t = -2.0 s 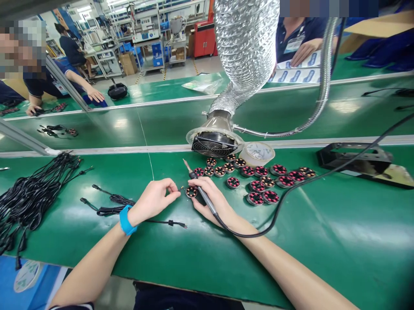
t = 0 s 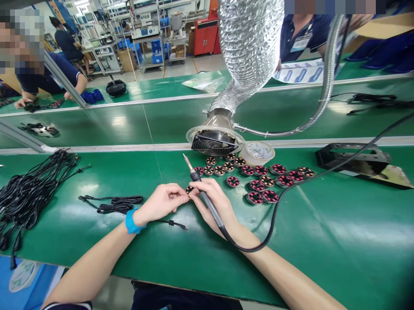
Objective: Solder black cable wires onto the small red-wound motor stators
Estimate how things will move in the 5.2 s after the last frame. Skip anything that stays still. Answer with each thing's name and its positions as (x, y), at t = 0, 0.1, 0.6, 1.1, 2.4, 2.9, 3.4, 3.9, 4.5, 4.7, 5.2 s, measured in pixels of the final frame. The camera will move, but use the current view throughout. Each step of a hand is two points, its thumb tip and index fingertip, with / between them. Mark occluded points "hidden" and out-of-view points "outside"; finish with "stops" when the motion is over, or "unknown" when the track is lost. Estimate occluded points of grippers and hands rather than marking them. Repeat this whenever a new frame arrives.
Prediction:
grey soldering iron: (206, 197) (204, 198) (210, 196) (232, 204) (231, 198) (201, 195) (197, 196) (198, 196) (237, 199) stops
left hand: (192, 199)/(187, 203) (191, 197)/(187, 203) (184, 194)/(185, 197) stops
right hand: (196, 194)/(189, 185) (196, 195)/(188, 186) (200, 189)/(194, 181) (209, 194)/(203, 197) (211, 187)/(204, 189) (192, 189)/(184, 179) (192, 193)/(182, 182) (192, 193)/(183, 182) (215, 188)/(208, 194) stops

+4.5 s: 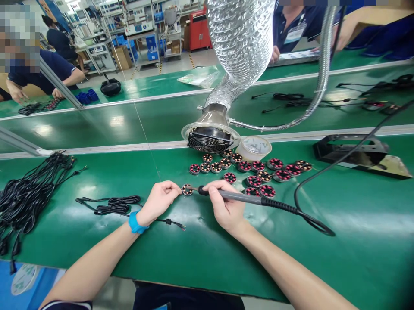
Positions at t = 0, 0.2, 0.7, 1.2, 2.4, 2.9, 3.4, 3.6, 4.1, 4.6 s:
grey soldering iron: (232, 195) (230, 196) (229, 195) (230, 194) (232, 193) (232, 193) (198, 194) (194, 194) stops
right hand: (210, 186)/(203, 192) (208, 188)/(202, 195) (209, 186)/(202, 192) (209, 186)/(203, 191) (212, 184)/(205, 190) (211, 184)/(205, 189) (190, 190)/(180, 180) (188, 192)/(178, 180) (189, 193)/(180, 182) (190, 195)/(179, 184)

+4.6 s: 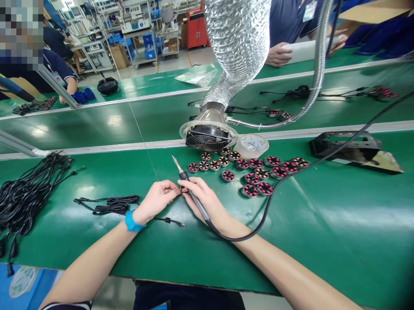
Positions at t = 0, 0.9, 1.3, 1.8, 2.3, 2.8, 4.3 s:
grey soldering iron: (193, 195) (202, 191) (225, 194) (226, 206) (230, 202) (225, 198) (197, 192)
right hand: (189, 193)/(178, 183) (192, 189)/(187, 176) (205, 186)/(200, 183) (206, 195)/(198, 200) (209, 191)/(202, 194) (206, 188)/(199, 188) (187, 193)/(182, 177)

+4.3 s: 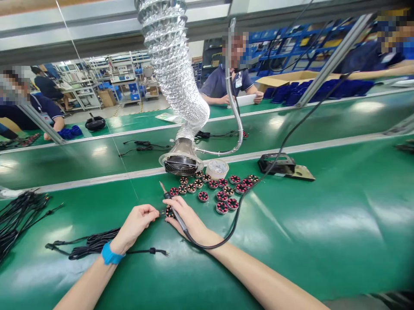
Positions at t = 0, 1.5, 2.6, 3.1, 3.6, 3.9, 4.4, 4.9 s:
grey soldering iron: (177, 215) (176, 214) (172, 217) (177, 207) (176, 209) stops
copper and black stator: (169, 212) (169, 213) (162, 213) (155, 199) stops
red-wound stator: (174, 191) (174, 191) (174, 191) (173, 199) (171, 207) (173, 206) (173, 212) (172, 212)
bundled black cable: (102, 239) (104, 236) (104, 236) (99, 240) (99, 240) (99, 240) (102, 239) (101, 219)
thin solder wire: (120, 155) (120, 155) (120, 155) (79, 165) (119, 168) (121, 171) (113, 164) (113, 164)
left hand: (162, 211)/(158, 218) (165, 215)/(163, 219) (162, 205)/(161, 212) (104, 203)/(122, 195) outside outside (117, 235)/(119, 232) (105, 216)/(102, 218)
right hand: (169, 218)/(163, 202) (169, 218)/(163, 203) (166, 215)/(158, 206) (173, 204)/(164, 195) (171, 209)/(164, 199) (171, 211)/(166, 198) (172, 214)/(167, 198) (175, 217)/(166, 200)

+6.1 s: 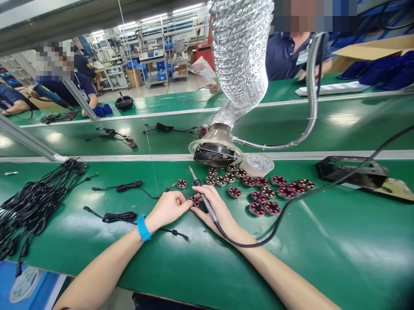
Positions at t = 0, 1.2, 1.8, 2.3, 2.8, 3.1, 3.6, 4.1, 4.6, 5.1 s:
grey soldering iron: (206, 201) (204, 202) (208, 200) (210, 199) (209, 207) (214, 206) stops
bundled black cable: (120, 217) (120, 217) (120, 217) (120, 216) (125, 217) (125, 216) stops
left hand: (191, 203)/(184, 208) (187, 210)/(187, 212) (182, 194)/(185, 207) (192, 230)/(189, 233) (194, 211)/(190, 214) (194, 208)/(192, 211) (194, 205)/(194, 213) (196, 205)/(194, 210) (195, 210)/(192, 212) (192, 211)/(192, 214)
right hand: (194, 205)/(193, 189) (193, 207)/(191, 190) (198, 204)/(195, 187) (200, 203)/(198, 186) (199, 208)/(195, 194) (199, 204)/(199, 191) (198, 203)/(201, 190) (200, 204)/(200, 191) (198, 204)/(200, 192) (198, 208)/(199, 195)

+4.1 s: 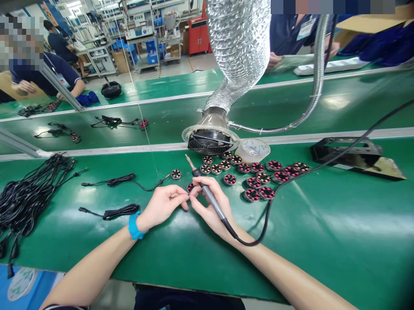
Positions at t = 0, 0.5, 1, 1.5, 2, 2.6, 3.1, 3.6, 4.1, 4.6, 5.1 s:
grey soldering iron: (209, 194) (209, 195) (208, 197) (206, 194) (205, 190) (236, 194) (232, 194) (235, 193) (224, 191) (199, 187) (199, 187)
left hand: (190, 195)/(189, 201) (189, 201)/(186, 203) (186, 202)/(187, 204) (188, 196)/(187, 201) (189, 188)/(187, 192) (187, 183)/(185, 188) stops
right hand: (194, 195)/(194, 182) (192, 195)/(194, 183) (192, 199)/(192, 186) (195, 193)/(191, 182) (197, 187)/(192, 176) (215, 184)/(208, 187) (212, 185)/(206, 188) (214, 183)/(207, 186) (207, 182)/(201, 182) (194, 184)/(185, 175) (193, 185)/(185, 175)

